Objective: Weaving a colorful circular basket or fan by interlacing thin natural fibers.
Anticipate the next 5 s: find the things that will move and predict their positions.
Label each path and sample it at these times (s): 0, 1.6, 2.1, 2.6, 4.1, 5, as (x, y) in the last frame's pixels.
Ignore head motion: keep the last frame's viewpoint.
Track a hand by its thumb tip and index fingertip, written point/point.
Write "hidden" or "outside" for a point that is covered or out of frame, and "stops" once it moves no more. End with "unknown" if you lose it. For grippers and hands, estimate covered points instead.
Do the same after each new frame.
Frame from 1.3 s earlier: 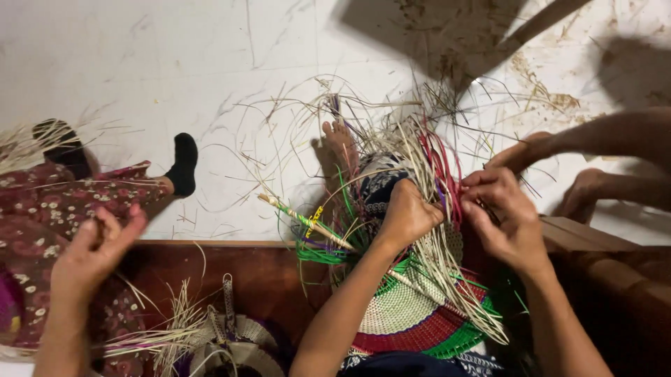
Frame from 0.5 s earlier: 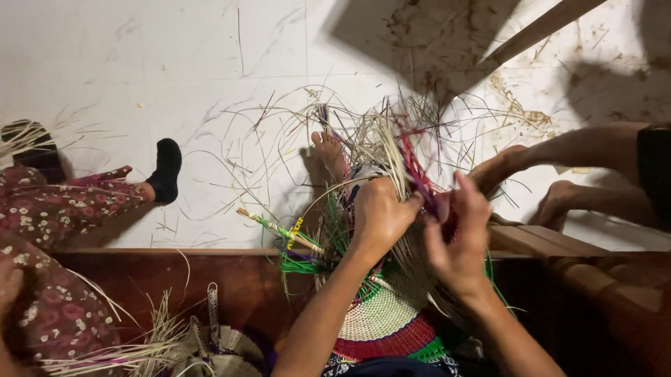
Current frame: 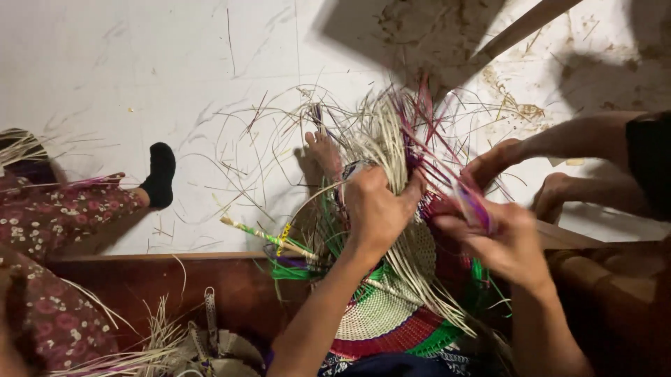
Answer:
red, green and cream woven fan with loose fibers: (396, 272) (388, 268) (376, 271) (381, 271) (398, 292) (428, 350)
left hand: (421, 168)/(392, 198) (301, 162)/(289, 150) (326, 229)/(326, 218) (336, 237)/(340, 229) (377, 275)/(377, 272) (372, 332)/(371, 334)
right hand: (451, 233)/(450, 193) (527, 217)/(546, 193) (439, 193)/(427, 183) (452, 202)/(440, 191) (475, 240)/(472, 226) (518, 313)/(512, 298)

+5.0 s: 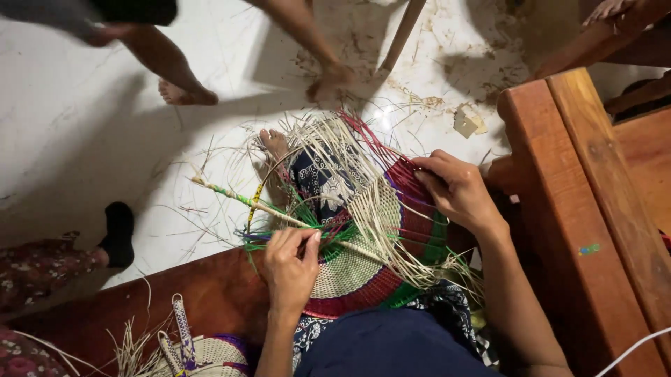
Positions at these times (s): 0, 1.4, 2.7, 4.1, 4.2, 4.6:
red, green and cream woven fan with loose fibers: (365, 232) (360, 245) (352, 233) (345, 233) stops
left hand: (317, 234)/(317, 238) (313, 230)/(312, 241) (335, 213)/(322, 230) (328, 212)/(316, 230) stops
right hand: (418, 174)/(409, 164) (421, 187)/(415, 177) (383, 160)/(382, 159) (413, 230)/(423, 230) (421, 253)/(430, 236) (434, 290)/(446, 284)

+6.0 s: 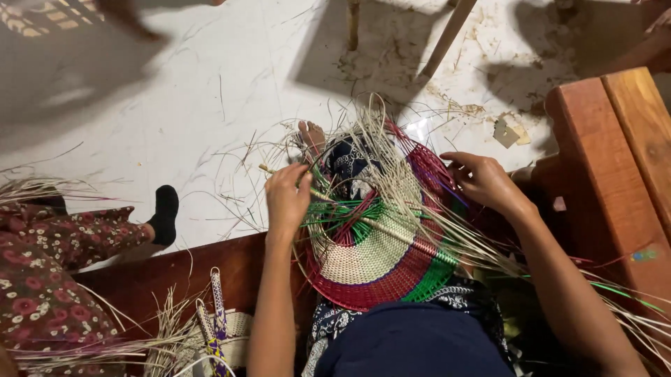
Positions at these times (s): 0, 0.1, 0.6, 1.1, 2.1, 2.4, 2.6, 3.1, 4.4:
red, green and cream woven fan with loose fibers: (377, 222) (377, 223) (380, 224) (388, 224) (383, 237) (384, 236) (387, 243) (385, 256) (397, 221)
left hand: (308, 175)/(308, 169) (315, 177)/(313, 166) (308, 179)/(304, 161) (300, 185)/(302, 172) (279, 219)/(281, 212) (290, 210)/(291, 202) (277, 219)/(283, 222) (257, 232)/(265, 235) (346, 171)/(326, 140)
right hand: (453, 176)/(441, 159) (454, 177)/(439, 157) (453, 164)/(431, 137) (458, 158)/(441, 138) (477, 227)/(463, 197) (472, 211)/(466, 185) (474, 239)/(467, 212) (479, 263)/(469, 234) (448, 206)/(454, 173)

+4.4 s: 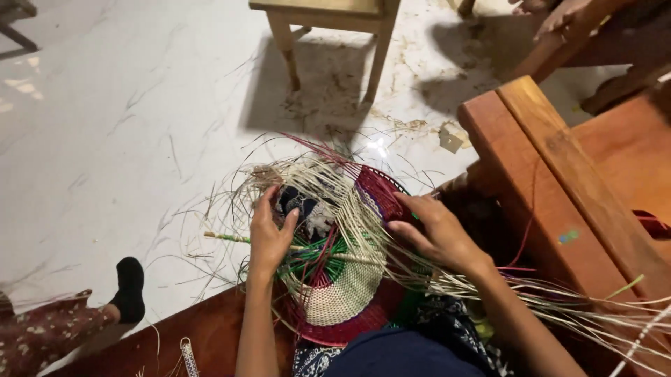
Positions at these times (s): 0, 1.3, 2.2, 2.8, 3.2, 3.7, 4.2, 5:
red, green and cream woven fan with loose fibers: (351, 251) (344, 261) (337, 257) stops
left hand: (295, 212)/(271, 186) (298, 239)/(301, 234) (320, 241)/(321, 249) (315, 247)/(317, 247) (322, 241)/(322, 245) (325, 240)/(323, 242) (322, 235)/(323, 242) (323, 233)/(324, 237)
right hand: (392, 228)/(392, 195) (362, 206)/(368, 182) (365, 233)/(374, 196) (369, 239)/(378, 191) (376, 260)/(380, 211) (375, 260)/(380, 211) (375, 259)/(378, 209) (378, 265)/(381, 210)

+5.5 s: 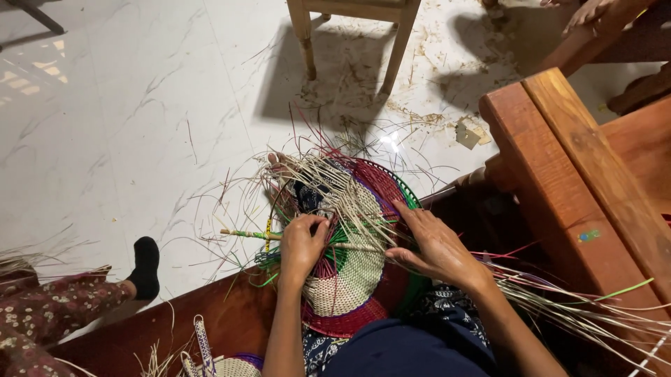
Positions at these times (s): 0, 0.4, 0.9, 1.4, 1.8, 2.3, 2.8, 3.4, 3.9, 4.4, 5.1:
left hand: (326, 222)/(327, 223) (325, 218)/(330, 227) (319, 245)/(325, 233) (292, 212)/(279, 200) (275, 205)/(275, 201) (262, 210)/(261, 211) (360, 187)/(370, 172) (368, 188)/(372, 169) (375, 192)/(375, 173) (375, 177)/(368, 183) (371, 188)/(364, 186)
right hand: (387, 258)/(394, 201) (387, 256)/(394, 201) (390, 254)/(394, 200) (423, 245)/(424, 221) (465, 188)/(464, 163) (390, 178)/(380, 172) (397, 179)/(386, 171) (396, 179)/(387, 174) (396, 177)/(391, 174) (393, 170)/(392, 176) (394, 181)/(372, 173)

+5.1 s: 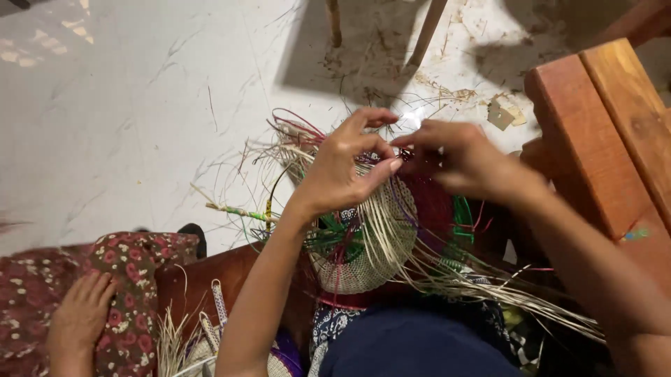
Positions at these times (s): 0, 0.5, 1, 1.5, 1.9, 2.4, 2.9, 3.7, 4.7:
left hand: (399, 165)/(391, 163) (404, 137)/(404, 135) (392, 152)/(382, 151) (394, 151)/(390, 149) (397, 136)/(397, 133) (391, 152)/(383, 149) (401, 163)/(389, 167) (313, 277)/(315, 283) (239, 275)/(235, 282)
right hand: (424, 159)/(402, 148) (454, 175)/(423, 123) (403, 153)/(387, 142) (404, 145)/(393, 131) (594, 52)/(580, 47) (401, 146)/(388, 140) (407, 143)/(392, 137) (413, 142)/(408, 139) (403, 138)/(401, 132)

